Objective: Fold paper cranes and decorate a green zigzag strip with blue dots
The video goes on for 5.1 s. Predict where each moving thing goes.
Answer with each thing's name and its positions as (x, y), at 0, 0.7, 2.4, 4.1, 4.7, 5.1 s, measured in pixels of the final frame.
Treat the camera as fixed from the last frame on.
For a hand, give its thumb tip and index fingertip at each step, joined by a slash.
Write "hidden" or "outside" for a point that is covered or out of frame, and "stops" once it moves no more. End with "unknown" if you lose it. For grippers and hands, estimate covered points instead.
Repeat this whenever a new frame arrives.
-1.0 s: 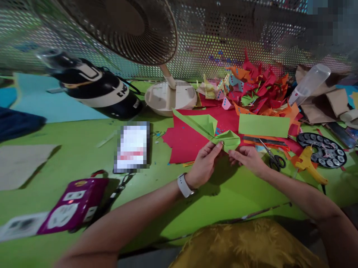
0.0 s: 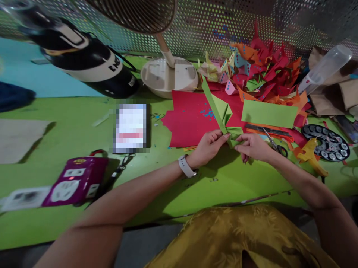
folded green zigzag paper strip: (224, 123) (217, 120) (229, 149) (222, 122) (226, 123) (225, 128)
left hand: (234, 135)/(231, 142) (231, 130)/(229, 133) (229, 154)/(235, 149) (184, 87)/(202, 94) (228, 128)/(226, 125) (231, 132)/(228, 131)
right hand: (234, 149)/(233, 146) (227, 141)/(233, 145) (241, 144)/(239, 147) (231, 144)/(237, 151) (226, 142)/(232, 146) (225, 148)/(233, 153)

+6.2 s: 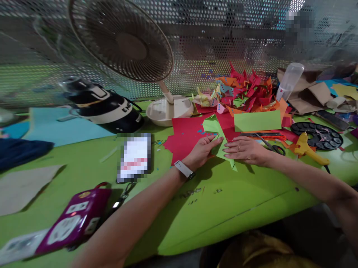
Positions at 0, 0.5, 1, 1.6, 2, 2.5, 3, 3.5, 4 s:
folded green zigzag paper strip: (220, 137) (215, 131) (213, 135) (216, 136) (216, 137) (216, 137) stops
left hand: (225, 139)/(224, 141) (226, 139)/(225, 143) (227, 143)/(227, 144) (229, 143)/(229, 144) (230, 145)/(230, 144) (231, 145)/(232, 145) (231, 145)/(232, 144) (230, 145)/(230, 142) (230, 144)/(230, 142)
right hand: (235, 158)/(224, 160) (229, 152)/(226, 153) (230, 145)/(231, 148) (232, 142)/(236, 147) (231, 142)/(237, 147) (232, 143)/(238, 148) (232, 144)/(237, 148) stops

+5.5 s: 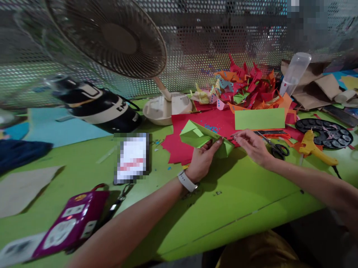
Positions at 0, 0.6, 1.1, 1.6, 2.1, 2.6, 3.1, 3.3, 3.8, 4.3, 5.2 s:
folded green zigzag paper strip: (207, 137) (209, 138) (207, 137) (207, 136) (208, 136) (210, 136) (214, 135) (216, 135) (221, 143) (215, 138) (206, 134)
left hand: (224, 140)/(223, 138) (226, 139)/(224, 138) (225, 138)/(223, 139) (225, 139)/(222, 139) (225, 139)/(222, 138) (225, 138)/(224, 138) (222, 135)/(224, 141) (226, 138)/(224, 147) (231, 142)/(224, 152) (225, 137)/(220, 148) (215, 133)/(217, 138)
right hand: (234, 137)/(237, 143) (227, 148)/(238, 155) (225, 150)/(234, 157) (225, 150)/(235, 159) (228, 147)/(234, 155) (226, 152)/(232, 157) (229, 150)/(233, 157) (229, 158)/(232, 161) (227, 168)/(233, 169) (233, 160)/(233, 153) (228, 147)/(233, 150)

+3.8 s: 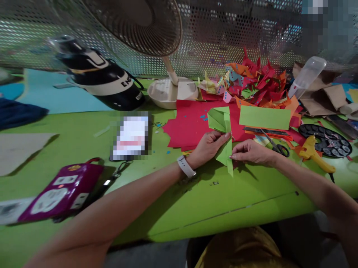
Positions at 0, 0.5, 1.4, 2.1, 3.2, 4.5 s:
folded green zigzag paper strip: (224, 136) (219, 129) (210, 125) (213, 128) (235, 134) (218, 117)
left hand: (234, 136)/(225, 146) (229, 130)/(223, 140) (220, 125)/(221, 131) (221, 124)/(228, 133) (226, 131)/(228, 134) (227, 127)/(227, 131)
right hand: (228, 161)/(232, 163) (234, 154)/(235, 148) (230, 141)/(234, 145) (230, 147)/(233, 147) (259, 123)/(253, 113) (237, 126)/(241, 133)

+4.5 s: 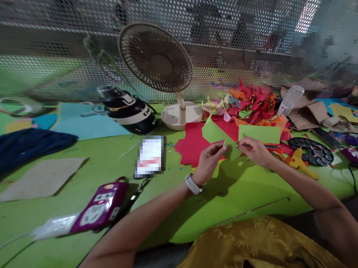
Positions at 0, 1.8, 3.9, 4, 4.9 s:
folded green zigzag paper strip: (221, 138) (218, 155) stops
green paper rectangle: (260, 134) (260, 134) (260, 116) stops
left hand: (229, 147)/(229, 149) (206, 154)/(204, 155) (200, 153)/(194, 165) (200, 154)/(194, 165) (203, 157)/(202, 161)
right hand: (236, 146)/(240, 150) (230, 148)/(226, 141) (279, 120)/(280, 123) unknown

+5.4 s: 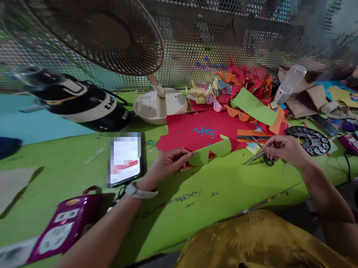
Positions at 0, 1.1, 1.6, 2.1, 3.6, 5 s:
metal tweezers: (257, 156) (244, 164) (244, 164) (244, 164) (244, 164) hidden
yellow hot glue gun: (297, 150) (297, 150) (296, 149) hidden (184, 172) hidden
left hand: (193, 155)/(191, 160) (193, 154)/(194, 153) (190, 158)/(194, 155) (193, 157)/(195, 156) stops
right hand: (261, 151)/(263, 151) (275, 152)/(273, 151) (298, 156)/(301, 150) unknown

